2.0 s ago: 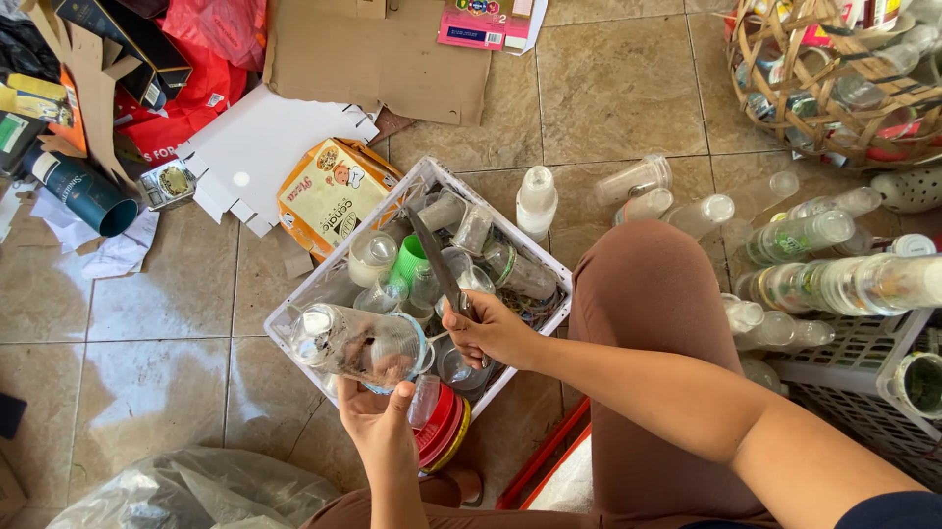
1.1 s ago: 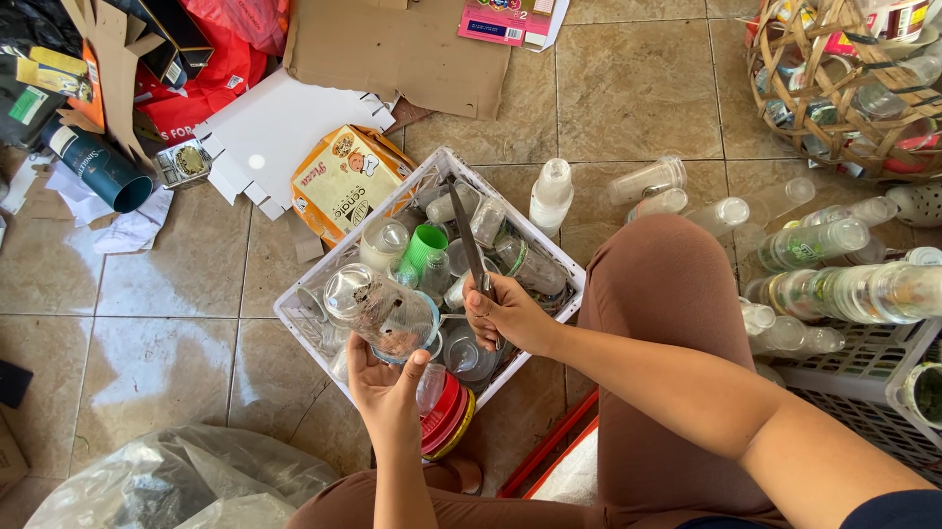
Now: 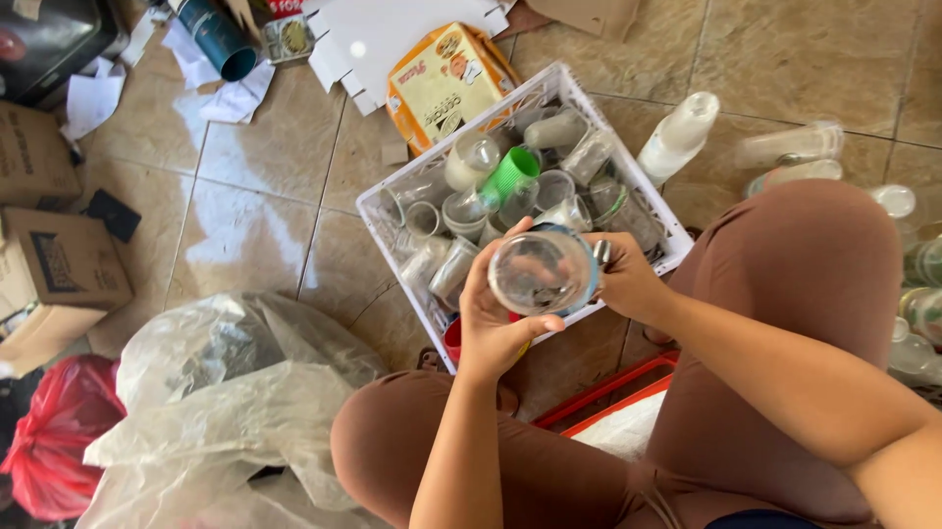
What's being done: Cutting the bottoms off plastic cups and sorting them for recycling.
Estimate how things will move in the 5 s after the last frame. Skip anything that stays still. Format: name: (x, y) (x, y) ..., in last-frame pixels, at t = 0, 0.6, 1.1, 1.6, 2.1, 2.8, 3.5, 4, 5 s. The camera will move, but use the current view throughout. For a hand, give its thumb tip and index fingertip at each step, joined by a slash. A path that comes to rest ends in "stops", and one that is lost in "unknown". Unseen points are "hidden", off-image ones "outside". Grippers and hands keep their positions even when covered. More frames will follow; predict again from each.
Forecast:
dirty clear plastic cup with blue rim: (540, 272) (558, 265) (566, 258) (557, 246) (536, 237) (544, 228) (549, 247) (563, 253) (548, 228)
metal kitchen knife: (601, 253) (624, 252) (627, 247) (616, 246) (609, 243) (611, 242) (641, 219) (631, 239) (619, 248)
left hand: (568, 329)/(514, 236) (582, 322)/(532, 232) (586, 316)/(535, 232) (571, 311)/(515, 229) (568, 301)/(509, 225) (573, 295)/(516, 222) (570, 294)/(513, 218) (584, 309)/(531, 224) (577, 299)/(521, 223)
right hand: (564, 275)/(578, 276) (578, 260)/(596, 284) (577, 248)/(597, 275) (570, 253)/(592, 284) (565, 253)/(597, 291) (564, 252)/(592, 289) (592, 222)/(603, 259) (581, 247)/(595, 270) (576, 248)/(601, 285)

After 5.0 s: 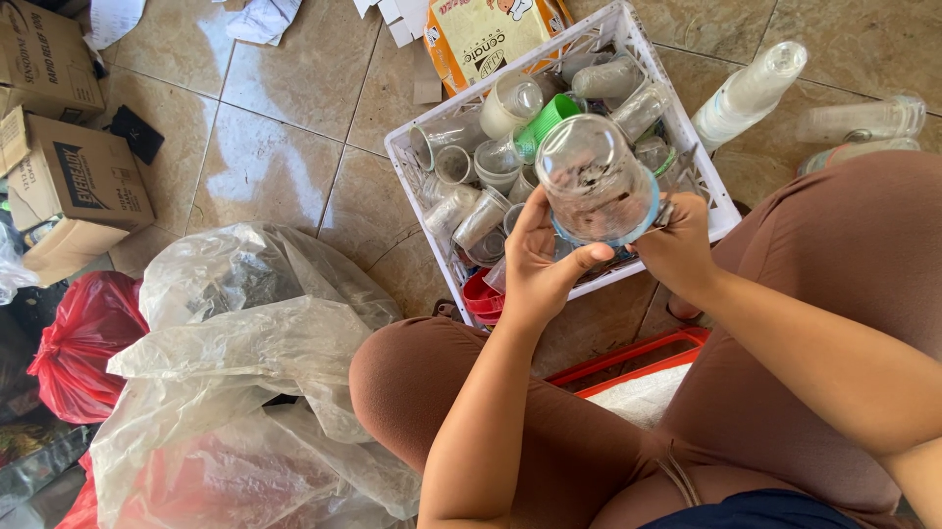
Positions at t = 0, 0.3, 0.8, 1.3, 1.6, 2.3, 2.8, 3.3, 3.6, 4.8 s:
dirty clear plastic cup with blue rim: (595, 181) (622, 176) (599, 173) (616, 185) (614, 181) (614, 179) (596, 171) (602, 179) (601, 178) (587, 171)
metal kitchen knife: (665, 210) (684, 196) (690, 188) (683, 189) (680, 196) (680, 196) (672, 188) (753, 143) (757, 145) (732, 130)
left hand: (620, 258)/(564, 174) (629, 253)/(583, 173) (618, 248)/(560, 169) (630, 260)/(573, 172) (627, 258)/(570, 170) (629, 256)/(573, 170) (618, 248)/(555, 165) (625, 243)/(567, 160) (624, 244)/(563, 159) (603, 250)/(543, 164)
right hand: (618, 208)/(641, 249) (618, 198)/(654, 247) (641, 176)/(653, 232) (626, 192)/(646, 233) (621, 200)/(647, 238) (625, 199)/(648, 243) (623, 189)/(639, 244) (674, 175)/(663, 198) (667, 194)/(652, 204) (659, 157)/(649, 124)

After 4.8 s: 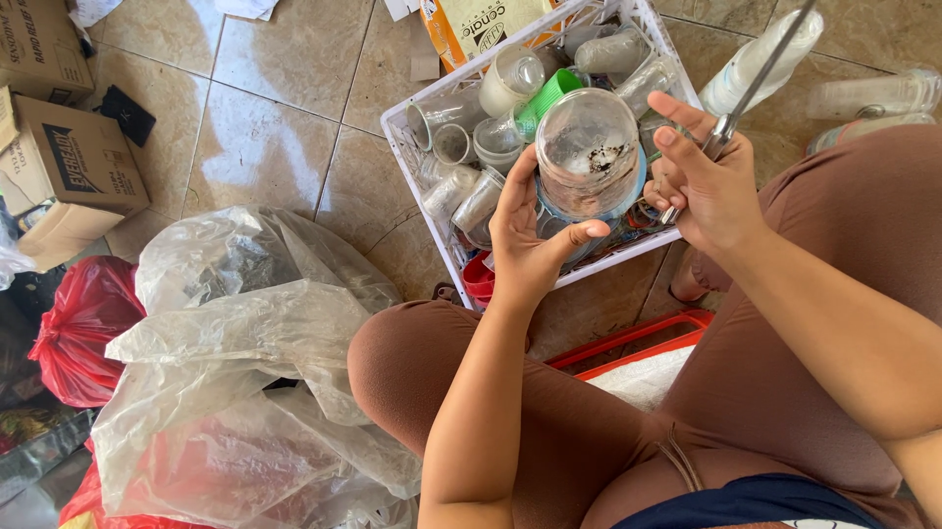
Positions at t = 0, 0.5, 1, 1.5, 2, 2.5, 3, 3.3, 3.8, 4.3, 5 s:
dirty clear plastic cup with blue rim: (589, 154) (629, 134) (635, 135) (646, 145) (659, 151) (665, 151) (657, 144) (653, 138) (656, 138) (573, 117) (552, 128)
metal kitchen knife: (740, 109) (778, 104) (763, 109) (761, 105) (774, 106) (786, 99) (778, 104) (767, 108) (767, 105) (747, 113) (633, 161)
left hand: (605, 236)/(543, 148) (627, 216)/(553, 129) (633, 223)/(520, 133) (635, 217)/(526, 141) (644, 226)/(511, 143) (647, 233)/(533, 134) (639, 215)/(559, 142) (613, 212)/(562, 151) (608, 205)/(571, 155) (593, 212)/(534, 143) (587, 231)/(521, 138)
right hand: (664, 138)/(654, 104) (694, 135)/(669, 118) (660, 193)/(650, 129) (650, 198)/(655, 147) (659, 203)/(666, 144) (664, 201)/(670, 141) (671, 200)/(671, 142) (676, 190)/(655, 125) (672, 186)/(659, 121) (703, 155)/(641, 120) (596, 229)/(595, 216)

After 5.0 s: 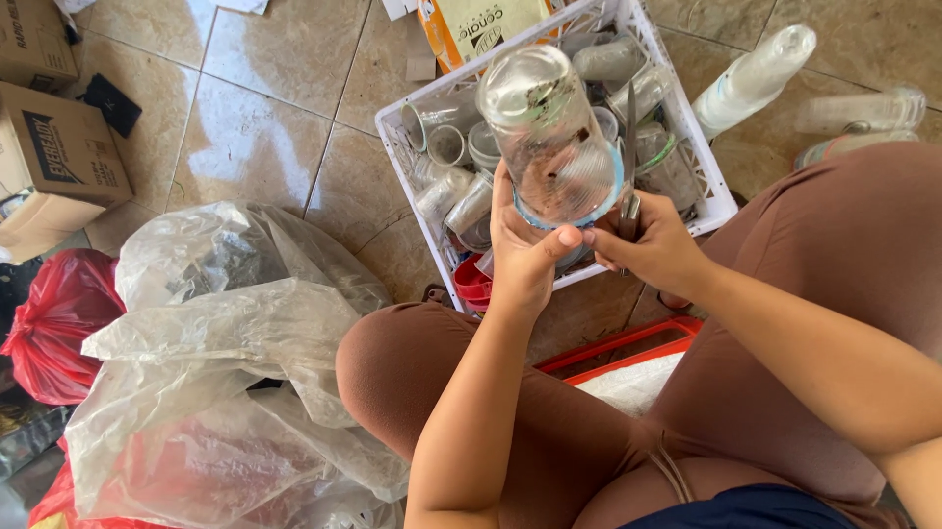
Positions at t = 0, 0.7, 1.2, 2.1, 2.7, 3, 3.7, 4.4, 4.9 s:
dirty clear plastic cup with blue rim: (551, 135) (553, 133) (554, 130) (540, 118) (534, 111) (539, 114) (540, 118) (543, 123) (545, 127)
metal kitchen knife: (630, 169) (607, 209) (616, 173) (614, 176) (605, 177) (604, 181) (598, 189) (604, 190) (610, 186)
left hand: (585, 239)/(519, 144) (582, 229)/(510, 143) (586, 227)/(511, 144) (576, 217)/(496, 136) (562, 197)/(512, 136) (561, 204)/(512, 138) (572, 211)/(517, 146) (579, 219)/(528, 160) (584, 210)/(533, 149)
right hand: (592, 236)/(591, 223) (562, 247)/(575, 242) (569, 246)/(578, 232) (585, 240)/(583, 231) (633, 204)/(591, 210) (622, 205)/(592, 220) (613, 209)/(590, 228) (618, 205)/(599, 227) (622, 202)/(606, 226)

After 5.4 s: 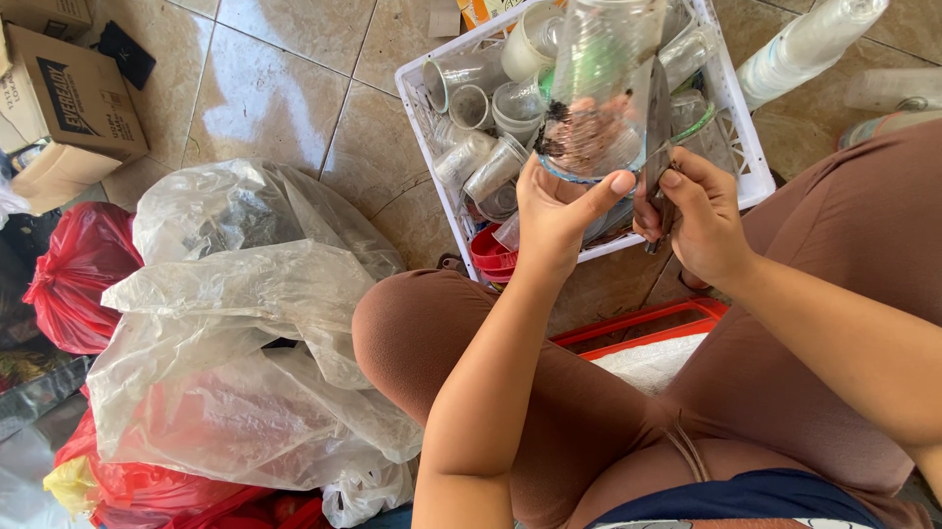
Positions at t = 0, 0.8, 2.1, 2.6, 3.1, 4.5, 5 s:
dirty clear plastic cup with blue rim: (601, 85) (572, 75) (573, 55) (619, 203) (619, 203) (628, 102) (578, 183)
metal kitchen knife: (658, 147) (639, 148) (644, 132) (761, 71) (753, 69) (740, 77) (640, 143)
left hand: (637, 182)/(591, 117) (620, 154)/(576, 105) (599, 137)/(580, 112) (498, 134)/(514, 157) (578, 188)/(576, 184) (632, 119)/(591, 29) (612, 210)/(535, 134)
right hand: (668, 166)/(643, 191) (653, 168)/(634, 191) (653, 156)/(631, 173) (761, 88)/(739, 97) (749, 90)/(730, 98) (734, 116)/(718, 125) (647, 170)/(628, 185)

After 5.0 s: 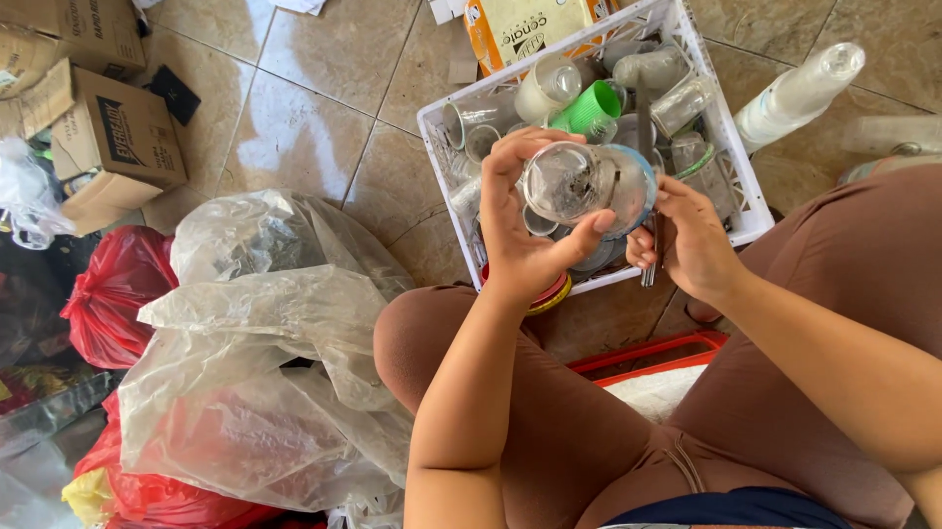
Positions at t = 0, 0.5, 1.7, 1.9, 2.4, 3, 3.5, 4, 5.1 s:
dirty clear plastic cup with blue rim: (589, 187) (568, 166) (536, 183) (533, 181) (513, 176) (515, 177) (530, 180) (496, 170) (511, 172)
metal kitchen knife: (648, 165) (661, 165) (627, 193) (626, 194) (614, 205) (614, 209) (612, 203) (608, 207) (616, 195)
left hand: (620, 218)/(551, 151) (592, 183)/(521, 134) (561, 176)/(503, 126) (559, 174)/(505, 114) (525, 150)/(477, 98) (524, 146)/(490, 101) (540, 144)/(515, 105) (488, 130)/(463, 98) (514, 130)/(489, 102)
right hand: (655, 189)/(637, 203) (666, 189)/(645, 205) (644, 212)/(631, 225) (643, 210)/(630, 225) (636, 221)/(624, 235) (639, 222)/(625, 231) (640, 220)/(624, 225) (634, 223)/(628, 228) (645, 210)/(637, 221)

